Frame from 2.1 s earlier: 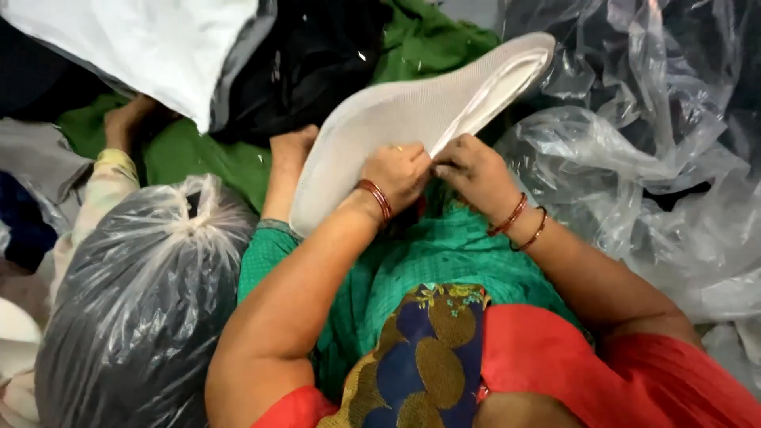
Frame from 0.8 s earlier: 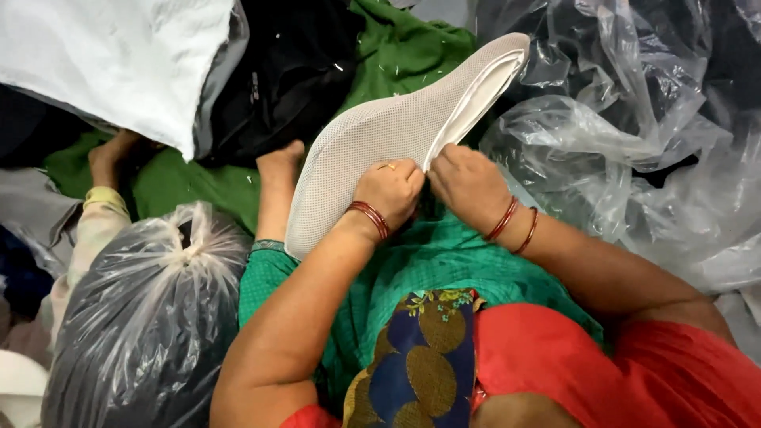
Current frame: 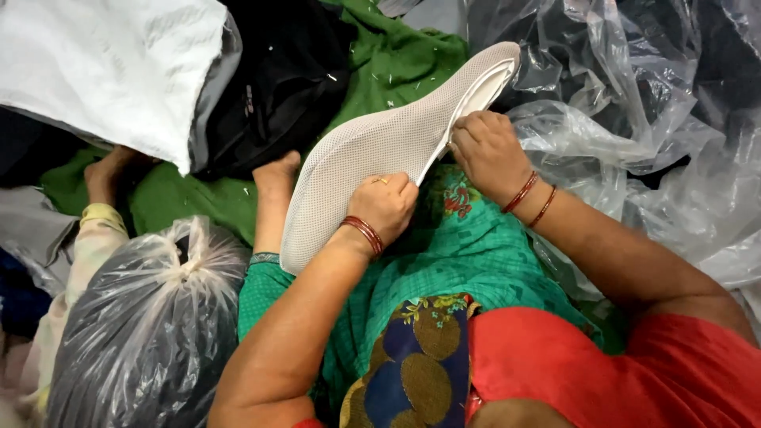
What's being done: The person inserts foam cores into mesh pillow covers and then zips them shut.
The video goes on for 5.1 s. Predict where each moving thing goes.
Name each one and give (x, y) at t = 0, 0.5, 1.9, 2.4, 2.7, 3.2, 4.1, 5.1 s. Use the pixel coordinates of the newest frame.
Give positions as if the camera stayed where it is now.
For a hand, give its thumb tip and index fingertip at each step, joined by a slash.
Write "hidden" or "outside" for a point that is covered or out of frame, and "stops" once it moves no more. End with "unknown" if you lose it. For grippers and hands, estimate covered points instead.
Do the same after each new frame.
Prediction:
beige mesh-covered foam pillow: (392, 145) (387, 149) (390, 136) (389, 137) (390, 132) (385, 138) (384, 144) (375, 141)
left hand: (412, 199)/(408, 197) (429, 144)/(428, 142) (407, 131)/(403, 124) (429, 139)/(411, 99) (435, 154)/(426, 137) (428, 169)/(418, 149) (423, 169)/(420, 165) (420, 174)/(418, 166)
right hand: (450, 147)/(453, 134) (454, 156)/(452, 137) (447, 152)/(450, 142) (449, 153)/(450, 142) (447, 154)/(449, 143) (445, 156)/(448, 143) (443, 161)/(445, 147) (437, 140)/(428, 131)

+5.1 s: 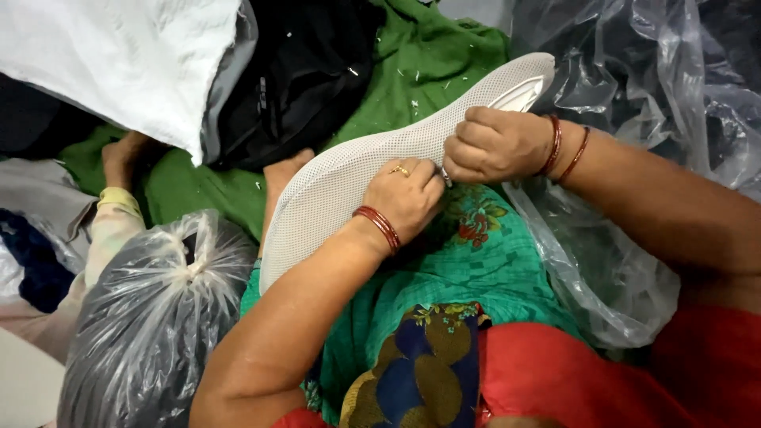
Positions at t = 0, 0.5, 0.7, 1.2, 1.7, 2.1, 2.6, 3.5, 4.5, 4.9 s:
beige mesh-covered foam pillow: (392, 160) (402, 162) (404, 162) (402, 167) (401, 164) (400, 167) (399, 169) (400, 168) (409, 162) (410, 159)
left hand: (438, 197)/(437, 189) (448, 192)/(445, 189) (448, 194)/(445, 189) (442, 183)/(435, 180) (449, 183)/(453, 169) (447, 189)/(447, 180) (450, 189)/(450, 181) (452, 190)/(454, 179) stops
right hand: (460, 164)/(450, 155) (493, 161)/(475, 142) (490, 140)/(474, 123) (503, 175)/(480, 159) (499, 157)/(481, 146) (463, 196)/(467, 174) (469, 188)/(464, 175) (488, 148)/(500, 148) (507, 132)/(521, 134) (561, 77)/(566, 80)

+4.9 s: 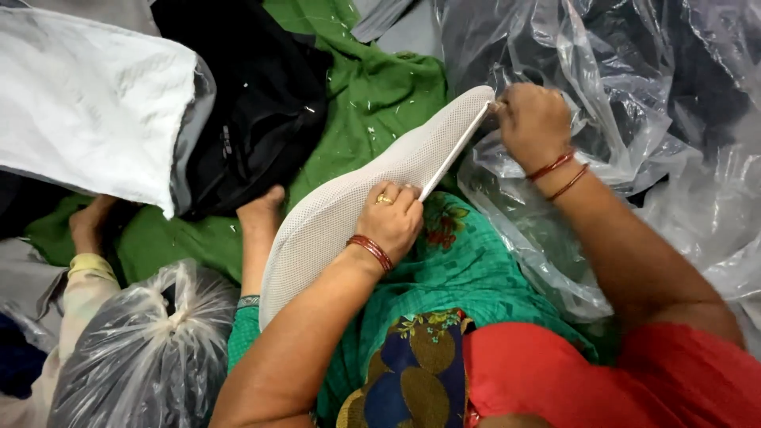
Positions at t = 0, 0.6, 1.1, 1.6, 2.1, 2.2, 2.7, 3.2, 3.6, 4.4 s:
beige mesh-covered foam pillow: (371, 194) (366, 213) (349, 209) (378, 227) (359, 250) (345, 257) (319, 271) (304, 280) (307, 283) (332, 254)
left hand: (417, 216)/(417, 204) (339, 192)/(321, 167) (297, 200)/(278, 177) (345, 245)/(336, 246) (341, 355)/(347, 338) (345, 375)/(347, 358) (325, 379)/(290, 339) (320, 361)/(319, 347) (329, 360)/(329, 349) (351, 317)/(353, 304)
right hand: (491, 107)/(497, 109) (420, 150)/(408, 126) (394, 147)/(396, 130) (426, 227)/(416, 192) (446, 277)/(443, 271) (430, 289)/(427, 286) (382, 336)/(351, 293) (361, 339)/(336, 326) (361, 354)/(341, 354) (373, 363)/(372, 352)

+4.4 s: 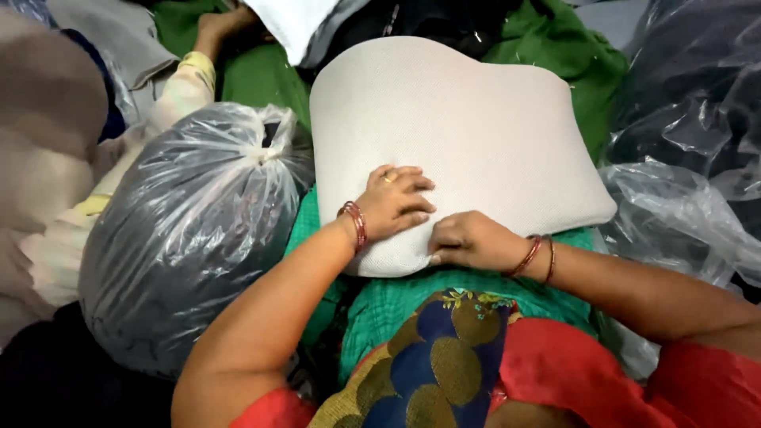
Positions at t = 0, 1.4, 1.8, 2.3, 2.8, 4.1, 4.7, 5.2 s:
beige mesh-covered foam pillow: (449, 152) (448, 157) (441, 159) (471, 87) (524, 133) (530, 88) (523, 83) (518, 86)
left hand: (424, 221)/(430, 211) (407, 107)/(404, 89) (356, 102)/(310, 101) (290, 57)/(292, 40) (383, 107)/(372, 74) (504, 84)/(513, 67) (470, 101)/(462, 98) (464, 115)/(457, 112)
right hand: (435, 263)/(438, 254) (440, 114)/(430, 91) (522, 78)/(539, 85) outside outside/(729, 70) (513, 85)/(515, 73) (519, 69)/(524, 59) (504, 104)/(506, 87)

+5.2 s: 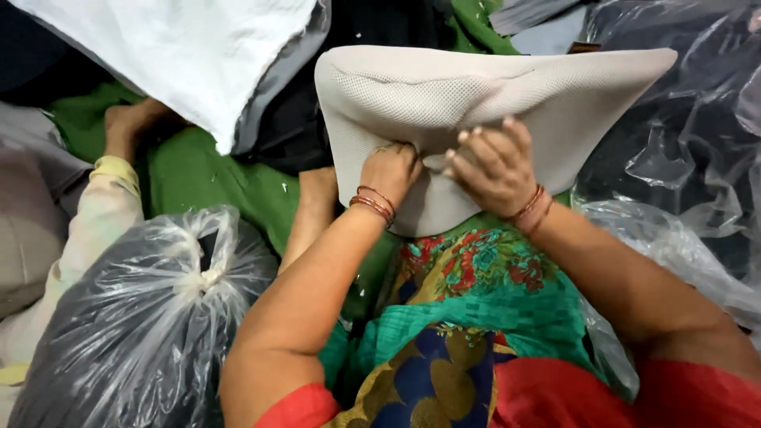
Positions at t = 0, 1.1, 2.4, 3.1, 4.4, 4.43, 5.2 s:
beige mesh-covered foam pillow: (470, 133) (483, 145) (472, 130) (471, 140) (468, 148) (471, 147) (479, 159)
left hand: (419, 160)/(410, 158) (424, 178)/(421, 178) (417, 198)/(413, 160) (425, 190)/(423, 187) (411, 211)/(417, 210) (410, 213)/(415, 211) (398, 232)/(402, 225)
right hand: (457, 160)/(455, 149) (449, 183)/(448, 175) (450, 149)/(450, 148) (451, 150)/(452, 140) (440, 210)/(439, 203) (440, 210)/(438, 203) (465, 207)/(460, 169)

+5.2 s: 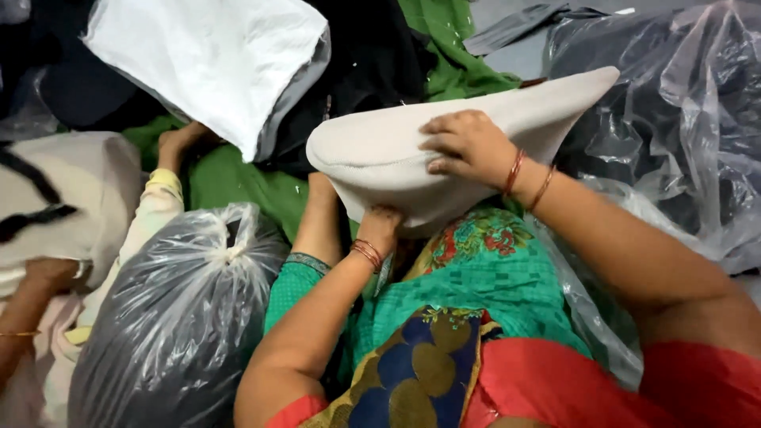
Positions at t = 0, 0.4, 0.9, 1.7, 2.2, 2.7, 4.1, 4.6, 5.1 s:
beige mesh-covered foam pillow: (449, 149) (472, 184) (480, 193) (341, 218) (367, 207) (407, 222) (395, 158) (385, 172) (376, 177)
left hand: (394, 227)/(397, 221) (351, 204)/(334, 175) (374, 235)/(365, 203) (422, 318)/(405, 276) (373, 303)/(382, 263) (317, 274)/(332, 236) (399, 125)/(393, 122) (375, 140)/(369, 124) (350, 156)/(354, 149)
right hand: (430, 177)/(422, 147) (447, 222)/(450, 208) (521, 224)/(561, 204) (401, 223)/(360, 199) (452, 251)/(423, 231) (459, 191)/(451, 171) (413, 128)/(419, 119) (405, 128)/(413, 122) (404, 131)/(417, 124)

